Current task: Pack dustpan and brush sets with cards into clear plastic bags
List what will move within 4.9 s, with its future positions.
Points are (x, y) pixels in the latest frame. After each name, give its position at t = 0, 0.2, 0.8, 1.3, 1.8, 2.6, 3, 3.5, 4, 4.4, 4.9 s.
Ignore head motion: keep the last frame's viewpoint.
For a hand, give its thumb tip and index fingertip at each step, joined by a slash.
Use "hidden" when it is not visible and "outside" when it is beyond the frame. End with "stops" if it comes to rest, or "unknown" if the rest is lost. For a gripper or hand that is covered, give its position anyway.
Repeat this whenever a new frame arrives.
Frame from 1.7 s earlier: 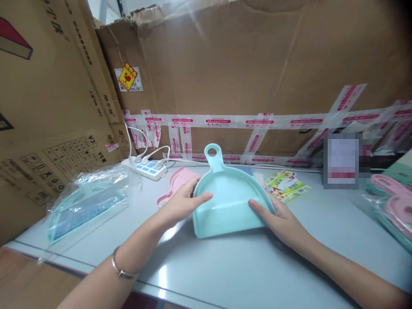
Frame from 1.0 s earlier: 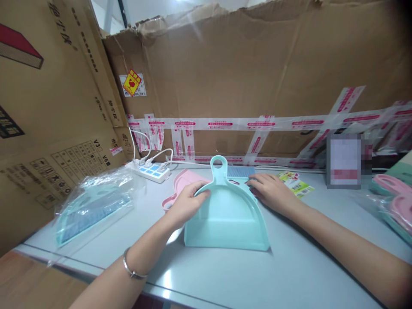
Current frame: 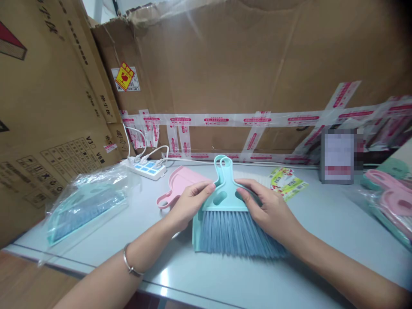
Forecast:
teal dustpan: (227, 215) (230, 214) (234, 221) (232, 217) (227, 210) (220, 197) (220, 190) (220, 190) (232, 196) (239, 197) (269, 168)
teal brush with blue bristles: (230, 210) (230, 210) (232, 213) (229, 210) (224, 202) (218, 191) (218, 186) (218, 184) (229, 190) (235, 190) (265, 164)
green printed card: (292, 187) (292, 187) (292, 187) (292, 187) (283, 205) (261, 255) (237, 196) (232, 193) (244, 200) (251, 201) (281, 173)
clear plastic bag: (95, 189) (95, 189) (95, 189) (95, 189) (95, 189) (95, 189) (95, 189) (95, 189) (95, 189) (88, 193) (201, 185)
left hand: (217, 186)/(222, 187) (225, 197)/(225, 187) (223, 193)/(227, 188) (219, 190)/(222, 188) (213, 184)/(214, 182) (206, 179)/(207, 180) (210, 178)/(209, 176) (220, 193)/(210, 177) (195, 176)/(192, 169) (138, 183)/(130, 187) (202, 201)/(206, 200)
right hand: (239, 191)/(231, 185) (238, 190)/(230, 180) (232, 186)/(231, 196) (241, 179)/(236, 187) unknown

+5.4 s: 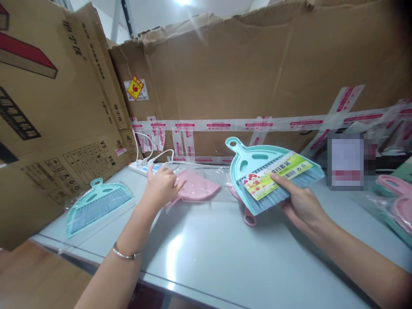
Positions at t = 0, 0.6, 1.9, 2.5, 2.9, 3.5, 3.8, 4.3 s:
teal dustpan: (267, 173) (249, 185) (245, 186) (247, 183) (246, 185) (235, 184) (236, 188) (230, 191)
teal brush with blue bristles: (262, 169) (246, 179) (241, 181) (244, 178) (243, 179) (233, 179) (234, 183) (228, 186)
green printed card: (276, 176) (261, 186) (254, 195) (256, 193) (255, 196) (237, 195) (239, 198) (227, 186)
clear plastic bag: (196, 183) (188, 186) (224, 159) (235, 159) (234, 159) (227, 163) (230, 170) (228, 178)
left hand: (184, 179)/(175, 191) (208, 189)/(202, 196) (213, 190)/(223, 185) (218, 196)/(226, 192) (212, 182)/(212, 173) (223, 197)/(215, 179) (222, 197)/(217, 179) (214, 187)/(213, 187)
right hand: (268, 174)/(271, 170) (254, 183)/(254, 176) (246, 191)/(245, 188) (250, 190)/(248, 182) (249, 191)/(250, 181) (255, 184)/(265, 182) (252, 186)/(253, 178) (252, 197)/(240, 187)

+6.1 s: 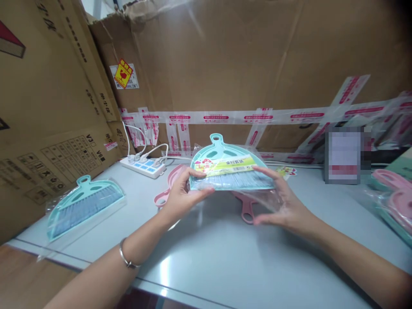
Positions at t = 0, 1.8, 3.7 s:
teal dustpan: (227, 166) (231, 166) (404, 174)
teal brush with blue bristles: (226, 162) (230, 163) (409, 174)
green printed card: (225, 165) (232, 171) outside
clear plastic bag: (230, 173) (232, 168) (402, 179)
left hand: (213, 189)/(204, 179) (211, 186)/(207, 188) (208, 193)/(216, 198)

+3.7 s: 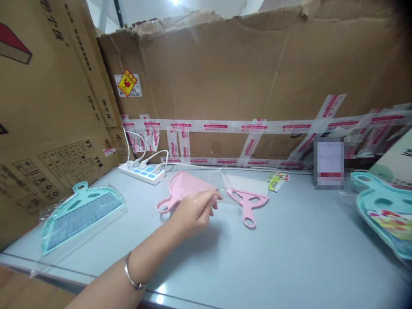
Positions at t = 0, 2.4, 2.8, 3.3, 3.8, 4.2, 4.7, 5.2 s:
pink dustpan: (187, 186) (190, 188) (228, 201) (235, 198) (219, 192) (219, 194) (214, 190) (214, 193)
pink brush with white bristles: (247, 196) (247, 196) (247, 196) (247, 196) (247, 196) (260, 194) (270, 184) (245, 193)
clear plastic bag: (218, 185) hidden (337, 217) stops
left hand: (214, 198)/(221, 203) (166, 196)/(172, 193) (185, 180)/(195, 185) (193, 179)/(193, 162) (194, 178)/(196, 170) (194, 180)/(198, 172) (191, 179)/(196, 169) (194, 182)/(201, 172)

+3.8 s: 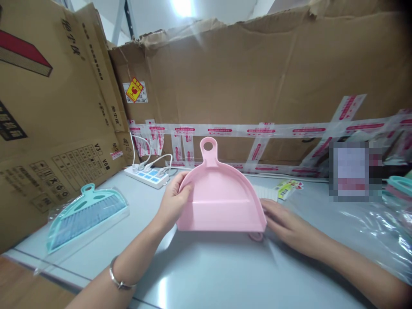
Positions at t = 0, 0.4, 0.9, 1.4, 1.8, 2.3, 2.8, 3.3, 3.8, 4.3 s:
pink dustpan: (219, 199) (219, 201) (213, 196) (213, 199) (206, 192) (221, 207) (219, 206) (220, 230) (221, 236) (213, 250)
pink brush with white bristles: (265, 197) (267, 203) (277, 192) (248, 201) (223, 209) (222, 200) (217, 196) (216, 216) (218, 222) (210, 232)
left hand: (194, 183)/(197, 175) (194, 186)/(199, 177) (191, 184)/(197, 173) (194, 188)/(202, 177) (202, 185)/(210, 179) (212, 189)/(214, 183) (202, 185)/(204, 182) (210, 192)/(203, 207) (212, 196)/(202, 211) (213, 193)/(200, 207)
right hand: (262, 211)/(243, 208) (266, 226)/(244, 225) (281, 196)/(273, 190) unknown

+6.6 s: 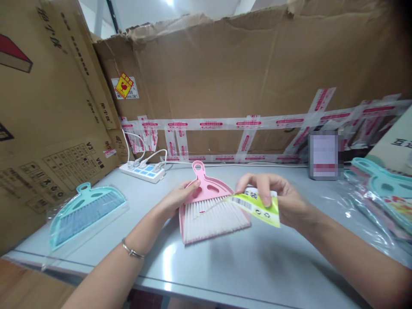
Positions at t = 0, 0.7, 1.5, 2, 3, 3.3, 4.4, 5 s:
pink dustpan: (211, 209) (212, 209) (206, 189) (204, 185) (260, 154) (265, 158) (244, 202) (239, 194)
pink brush with white bristles: (209, 200) (210, 199) (202, 182) (201, 179) (256, 148) (262, 153) (237, 196) (233, 188)
green printed card: (248, 204) (218, 214) (208, 190) (207, 186) (269, 152) (275, 156) (251, 193) (241, 192)
clear plastic bag: (338, 213) (338, 213) (338, 213) (274, 211) (236, 220) (231, 215) (200, 160) (207, 166)
left hand: (204, 181)/(205, 188) (208, 187)/(207, 190) (202, 188)/(195, 173) (200, 185)/(193, 172) (209, 224)/(212, 193) (213, 213)/(213, 214) (190, 181)/(192, 184) (206, 189)/(207, 191)
right hand: (252, 197)/(259, 209) (228, 205)/(225, 204) (271, 173)/(278, 168) (262, 176)/(268, 176) (260, 161)/(264, 149) (269, 163)/(273, 152) (249, 193)/(243, 189) (241, 193)/(238, 186)

